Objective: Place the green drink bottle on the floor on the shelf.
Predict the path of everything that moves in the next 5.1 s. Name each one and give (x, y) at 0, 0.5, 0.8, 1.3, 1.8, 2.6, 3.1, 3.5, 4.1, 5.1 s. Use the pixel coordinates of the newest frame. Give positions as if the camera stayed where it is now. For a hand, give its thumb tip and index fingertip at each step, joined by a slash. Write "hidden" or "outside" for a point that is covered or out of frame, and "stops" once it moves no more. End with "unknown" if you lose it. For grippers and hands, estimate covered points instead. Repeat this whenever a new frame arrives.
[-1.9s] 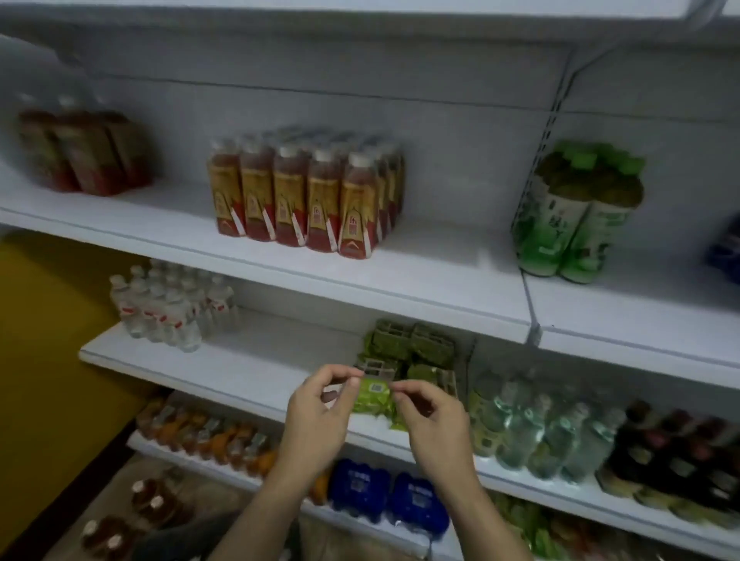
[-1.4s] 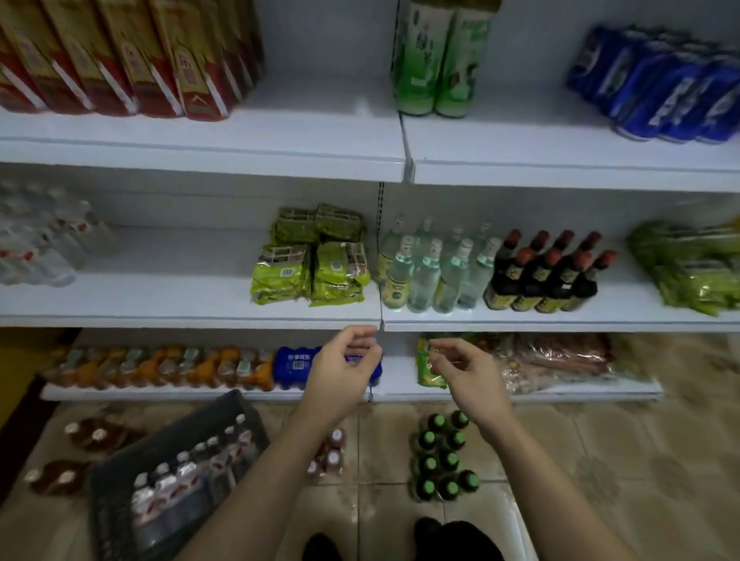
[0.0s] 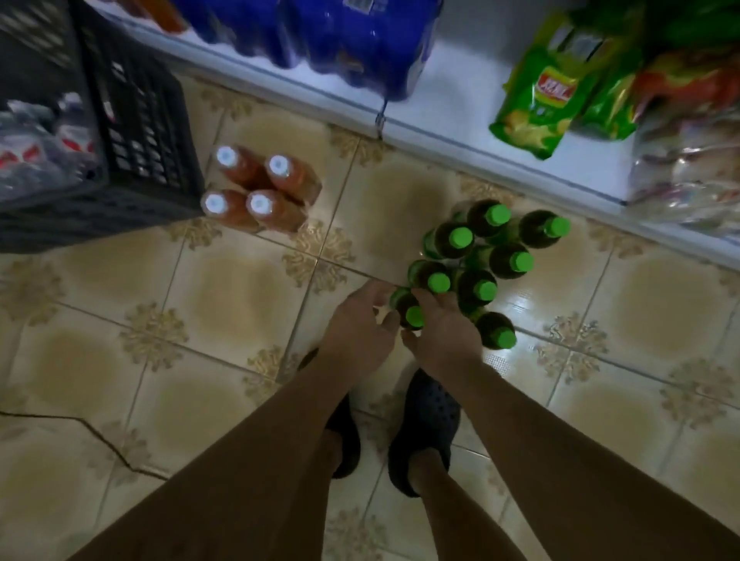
green tea bottle with green cap: (407, 309) (397, 310) (378, 306) hidden hidden hidden hidden hidden hidden hidden
left hand: (394, 309)/(393, 288) (384, 325)/(381, 291) (372, 342)/(358, 271) unknown
right hand: (403, 329)/(415, 289) (403, 328)/(407, 304) (376, 324)/(392, 304) unknown

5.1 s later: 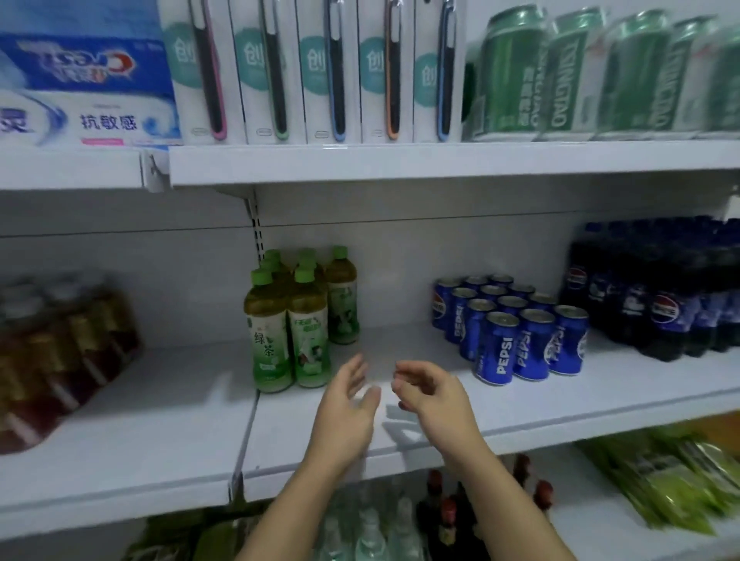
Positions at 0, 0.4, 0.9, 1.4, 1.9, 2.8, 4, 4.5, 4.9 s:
green tea bottle with green cap: outside outside outside outside outside outside (576, 516) (475, 394) (379, 333)
left hand: (377, 385)/(363, 351) outside outside outside outside outside (622, 489)/(549, 455) (534, 377)/(451, 370) (402, 340)/(371, 323)
right hand: (392, 386)/(392, 369) outside outside outside outside outside (608, 497)/(596, 427) (446, 452)/(467, 383) (375, 362)/(385, 346)

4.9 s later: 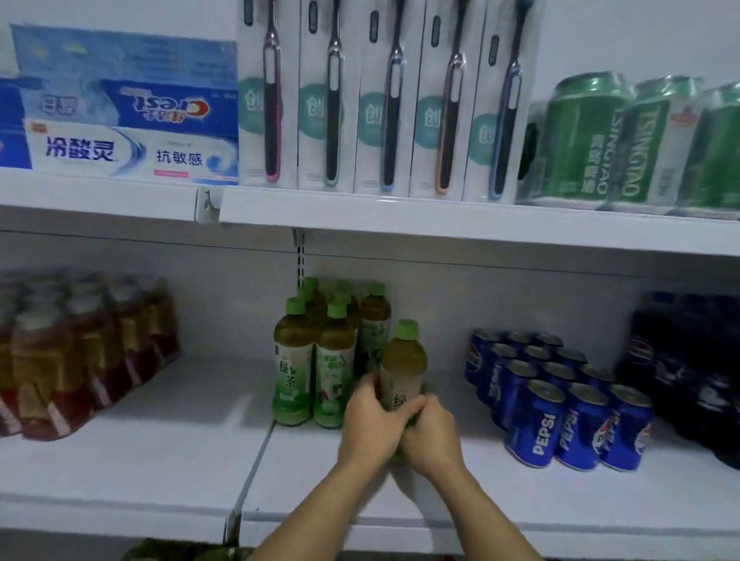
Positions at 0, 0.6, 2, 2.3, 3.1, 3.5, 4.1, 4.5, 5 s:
green tea bottle with green cap: (402, 384) (382, 342) (375, 334) stops
left hand: (426, 397)/(396, 371) (375, 406)/(364, 370) outside outside outside outside outside outside outside/(301, 504)
right hand: (394, 414)/(407, 398) (365, 373)/(383, 355) outside outside outside outside outside outside outside

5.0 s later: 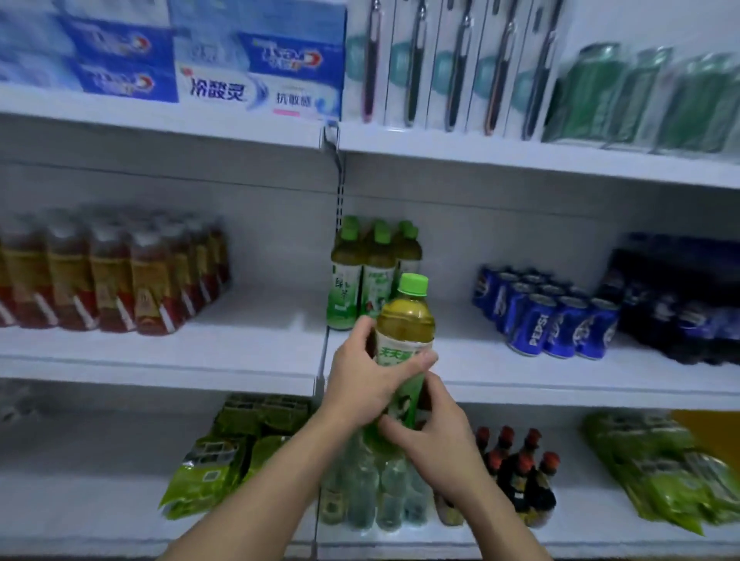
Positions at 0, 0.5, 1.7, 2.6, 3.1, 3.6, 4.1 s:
green tea bottle with green cap: (400, 365) (437, 320) (405, 282) hidden hidden hidden hidden
left hand: (435, 355)/(401, 335) (469, 316)/(435, 302) (405, 325)/(392, 303) outside outside outside outside
right hand: (373, 420)/(394, 373) (418, 361)/(434, 326) (397, 323)/(406, 304) outside outside outside outside

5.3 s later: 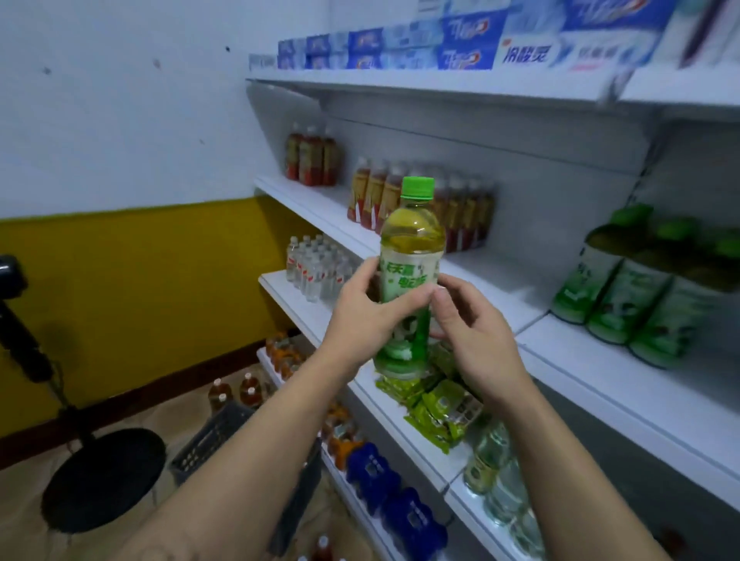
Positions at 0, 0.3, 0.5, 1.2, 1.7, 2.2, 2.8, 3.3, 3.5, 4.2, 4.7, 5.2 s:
green tea bottle with green cap: (408, 281) (544, 282) (671, 322) outside outside outside outside stops
left hand: (434, 291)/(411, 269) (597, 286)/(557, 266) outside/(698, 311) outside (732, 363)/(720, 335) outside (552, 426)/(548, 394) outside/(444, 555) outside outside outside outside/(373, 539)
right hand: (431, 290)/(424, 273) (520, 335)/(564, 268) (654, 367)/(699, 327) outside (735, 314)/outside outside (562, 429)/(569, 405) outside outside outside outside (373, 560)/(374, 546)

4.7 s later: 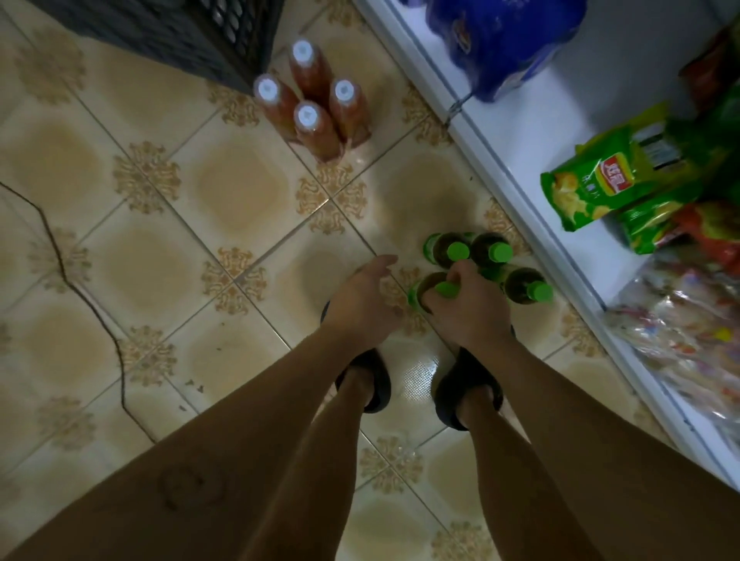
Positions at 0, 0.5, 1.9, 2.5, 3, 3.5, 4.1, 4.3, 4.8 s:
left hand: (401, 309)/(397, 255) (407, 39)/outside unknown

